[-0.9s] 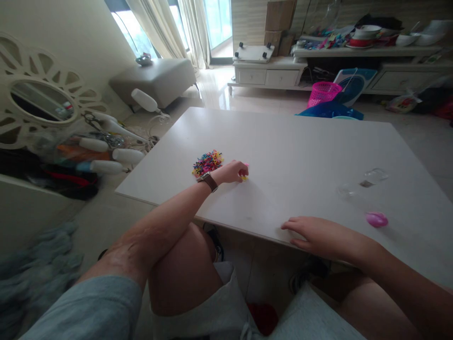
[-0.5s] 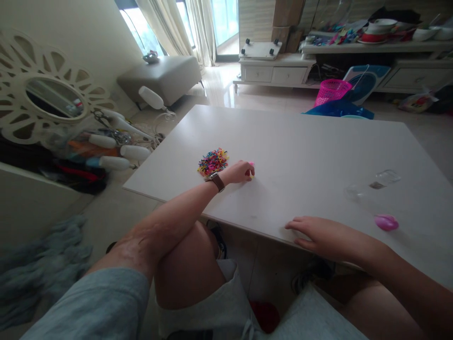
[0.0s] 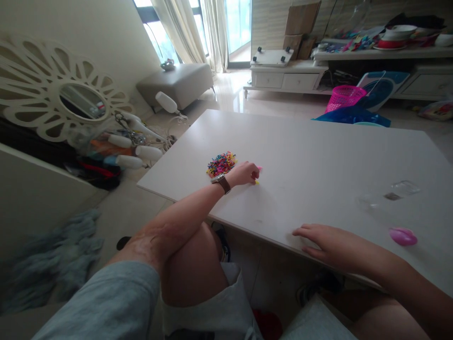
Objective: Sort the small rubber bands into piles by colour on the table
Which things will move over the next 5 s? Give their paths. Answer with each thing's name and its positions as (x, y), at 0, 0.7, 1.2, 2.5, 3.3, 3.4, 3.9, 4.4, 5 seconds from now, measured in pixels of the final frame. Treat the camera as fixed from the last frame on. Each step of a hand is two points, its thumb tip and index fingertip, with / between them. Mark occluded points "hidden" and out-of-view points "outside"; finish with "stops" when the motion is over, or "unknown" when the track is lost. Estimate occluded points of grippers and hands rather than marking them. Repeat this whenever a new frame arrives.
left hand: (254, 184)/(257, 180) (211, 173)/(209, 172) (212, 166)/(209, 167) (220, 164)/(220, 163) (221, 162)/(223, 162) (220, 164)/(223, 161) (220, 167)/(223, 163) (219, 160)/(221, 162) (224, 161)/(226, 158)
right hand: (305, 248)/(292, 240) (303, 247)/(292, 241) (300, 241)/(293, 238) (230, 158)/(227, 157) (227, 164)/(224, 164) (227, 161)/(224, 162) (227, 161)/(225, 162) (226, 163)/(223, 163) (224, 158)/(223, 159)

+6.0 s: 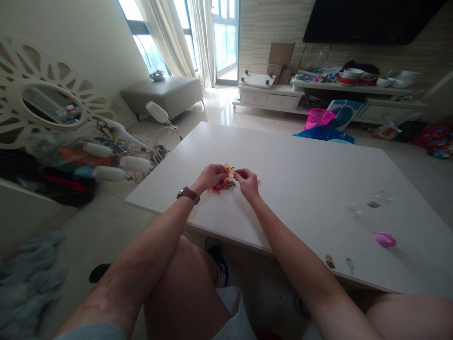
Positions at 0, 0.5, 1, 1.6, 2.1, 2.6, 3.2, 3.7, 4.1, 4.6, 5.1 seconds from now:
red rubber band: hidden (237, 179) (246, 182) (248, 182) (249, 181) (270, 173) stops
red rubber band: hidden hidden hidden hidden hidden (244, 185) (245, 186) (247, 184) (269, 172) stops
left hand: (229, 176)/(228, 176) (238, 181)/(237, 182) (246, 184)/(246, 186) (251, 184)/(245, 183) (247, 185)/(246, 183) (247, 186)/(244, 186) (248, 186)/(245, 187) (253, 184)/(247, 184) (247, 180)/(244, 179) (233, 174)/(230, 174) (223, 187)/(226, 186)
right hand: (234, 171)/(234, 173) (259, 174)/(259, 176) (249, 181)/(248, 180) (247, 184)/(247, 181) (250, 180)/(251, 180) (272, 172)/(271, 171) (265, 173)/(263, 173) (247, 185)/(247, 184) (268, 170)/(268, 173) (269, 174)/(267, 173) (272, 175)/(270, 173)

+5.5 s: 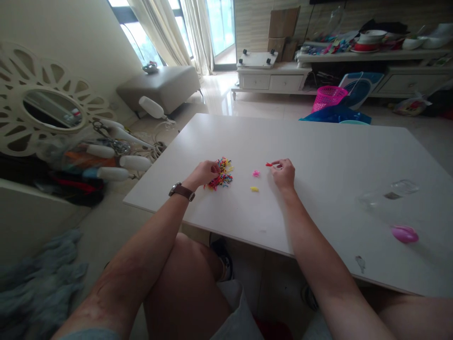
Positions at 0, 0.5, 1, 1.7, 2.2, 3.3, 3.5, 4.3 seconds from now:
pink rubber band: hidden hidden hidden (235, 177) (245, 177) (258, 172) stops
left hand: (218, 177)/(220, 176) (223, 179)/(223, 180) (227, 184)/(225, 184) (237, 179)/(235, 179) (243, 177)/(243, 178) (242, 181)/(241, 181) stops
right hand: (273, 167)/(271, 165) (272, 167)/(270, 166) (272, 167)/(269, 167) (253, 171)/(253, 171) (244, 178)/(246, 177) (261, 171)/(261, 171) (260, 171)/(262, 171) (258, 185)/(256, 187)

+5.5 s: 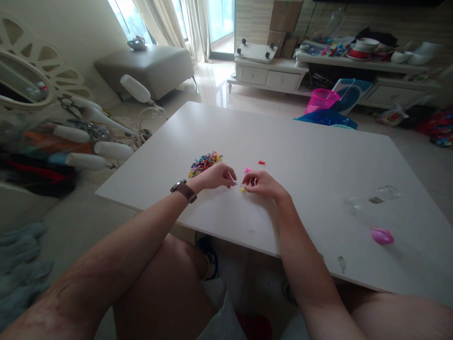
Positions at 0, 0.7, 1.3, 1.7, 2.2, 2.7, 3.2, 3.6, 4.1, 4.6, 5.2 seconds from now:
blue rubber band: (236, 183) (240, 180) (265, 199) (264, 205) stops
left hand: (235, 185)/(236, 183) (240, 183)/(239, 180) (245, 191)/(249, 184) (244, 190)/(252, 189) (244, 196)/(249, 190) (243, 196)/(249, 194) (215, 170)/(214, 168) (206, 171)/(207, 173) (205, 174)/(205, 174) (206, 180)/(205, 177) (219, 172)/(218, 173)
right hand: (246, 189)/(244, 187) (242, 182)/(244, 181) (269, 203)/(266, 199) (267, 206)/(262, 206) (265, 180)/(263, 181) (272, 172)/(269, 173) (271, 172)/(269, 173) (270, 172)/(268, 174) (270, 172)/(268, 173) (270, 172)/(268, 173) (264, 172)/(263, 174)

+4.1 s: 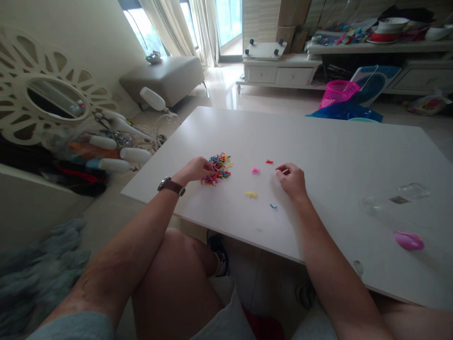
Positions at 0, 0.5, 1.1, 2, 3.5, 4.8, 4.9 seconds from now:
red rubber band: hidden hidden (226, 171) (253, 176) (271, 161) (275, 161) hidden
left hand: (214, 174)/(214, 175) (215, 180)/(214, 177) (227, 172)/(226, 173) (253, 182)/(252, 175) (239, 170)/(242, 168) (218, 173)/(215, 174) (218, 169)/(215, 171)
right hand: (278, 171)/(276, 172) (278, 171)/(276, 172) (272, 172)/(271, 173) (252, 177)/(254, 178) (270, 162)/(271, 159) (278, 166)/(277, 164) (278, 167)/(276, 165)

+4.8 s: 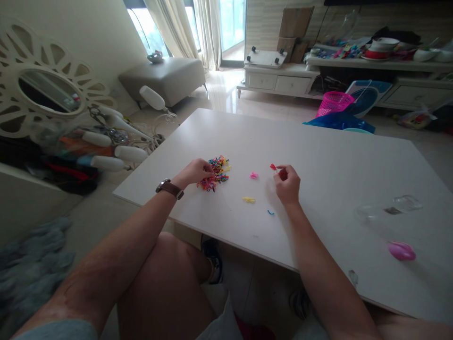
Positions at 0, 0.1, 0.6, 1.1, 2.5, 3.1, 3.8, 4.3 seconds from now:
pink rubber band: hidden hidden hidden hidden hidden hidden (217, 167) (233, 180)
left hand: (216, 176)/(213, 177) (216, 172)/(213, 174) (211, 185)/(211, 183) (212, 177)/(210, 179) (213, 181)/(219, 177) (219, 176)/(221, 176) (218, 172)/(220, 170) (235, 183)/(235, 177)
right hand: (277, 172)/(276, 170) (276, 173)/(275, 170) (274, 175)/(272, 174) (273, 176)/(271, 174) (269, 171)/(263, 183) (270, 171)/(263, 183) (268, 171)/(261, 183) (255, 180)/(255, 182)

